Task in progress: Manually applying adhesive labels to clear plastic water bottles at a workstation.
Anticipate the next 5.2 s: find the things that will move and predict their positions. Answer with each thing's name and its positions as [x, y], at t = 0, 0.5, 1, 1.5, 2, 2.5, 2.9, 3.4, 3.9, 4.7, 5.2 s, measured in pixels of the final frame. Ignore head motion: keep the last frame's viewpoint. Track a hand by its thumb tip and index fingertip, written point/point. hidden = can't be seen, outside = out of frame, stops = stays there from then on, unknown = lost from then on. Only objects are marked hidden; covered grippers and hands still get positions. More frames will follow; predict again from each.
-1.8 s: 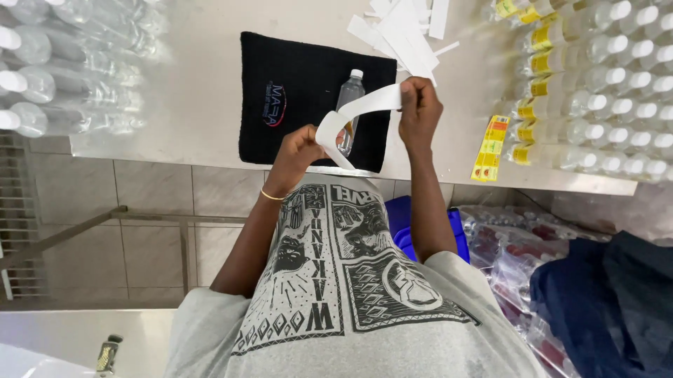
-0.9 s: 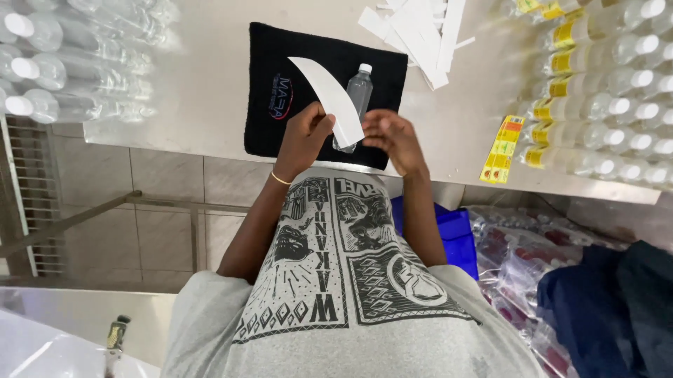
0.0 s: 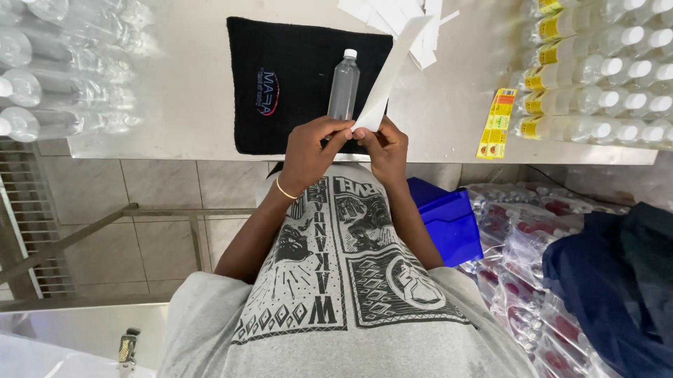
yellow adhesive label: [387, 76] [417, 146] [409, 132] [370, 99] [349, 95] [338, 116] [340, 121] stops
left hand: [349, 128]/[356, 118] [338, 10]/[341, 13] [403, 114]/[412, 65] [365, 98]/[371, 92] [339, 89]/[341, 90] [329, 121]/[322, 117] [328, 122]/[324, 122] stops
right hand: [359, 127]/[358, 129] [420, 184]/[419, 167] [406, 145]/[414, 157] [427, 140]/[394, 126] [373, 129]/[373, 127] [364, 121]/[364, 122] [366, 126]/[366, 125] [367, 126]/[366, 126] [366, 123]/[365, 125] [365, 125]/[364, 128] [371, 125]/[378, 129]

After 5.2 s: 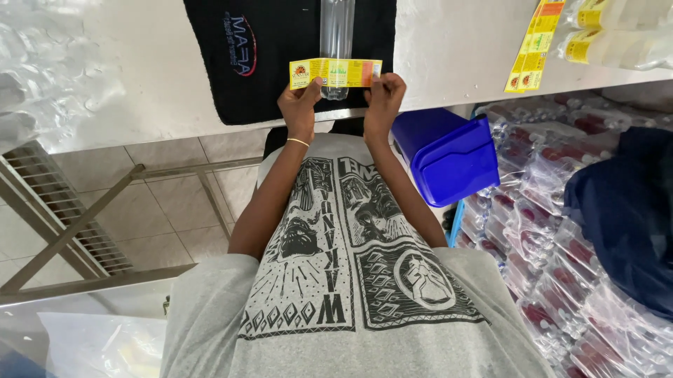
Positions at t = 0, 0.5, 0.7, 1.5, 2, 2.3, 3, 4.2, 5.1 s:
clear plastic bottle with white cap: [335, 42] [335, 42] [335, 42] [347, 32] [363, 63] [327, 100] [290, 67] [414, 84] outside
yellow adhesive label: [335, 73] [321, 70] [329, 68] [322, 49] [340, 101] [314, 133] [326, 89] [399, 112] outside
left hand: [323, 76]/[316, 76] [319, 74]/[316, 71] [320, 74]/[316, 71] [293, 84]/[283, 65] [325, 74]/[321, 32] [267, 36]/[338, 30] [269, 45]/[281, 2] [421, 124]/[434, 54] [364, 41]/[349, 15]
right hand: [375, 75]/[384, 77] [347, 28]/[330, 36] [348, 65]/[331, 75] outside [343, 60]/[358, 31] [312, 101]/[323, 58] [317, 112]/[343, 69] [391, 126]/[391, 85] outside

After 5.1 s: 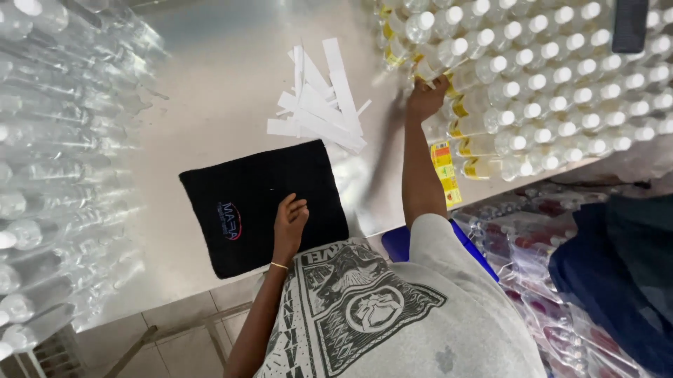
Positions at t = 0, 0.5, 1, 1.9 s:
left hand: [306, 208]/[295, 193] [153, 84]/[131, 75] [174, 69]/[153, 57] [311, 148]/[316, 143]
right hand: [421, 78]/[444, 75] [431, 143]/[437, 141] [438, 198]/[438, 199] [370, 205]/[371, 202]

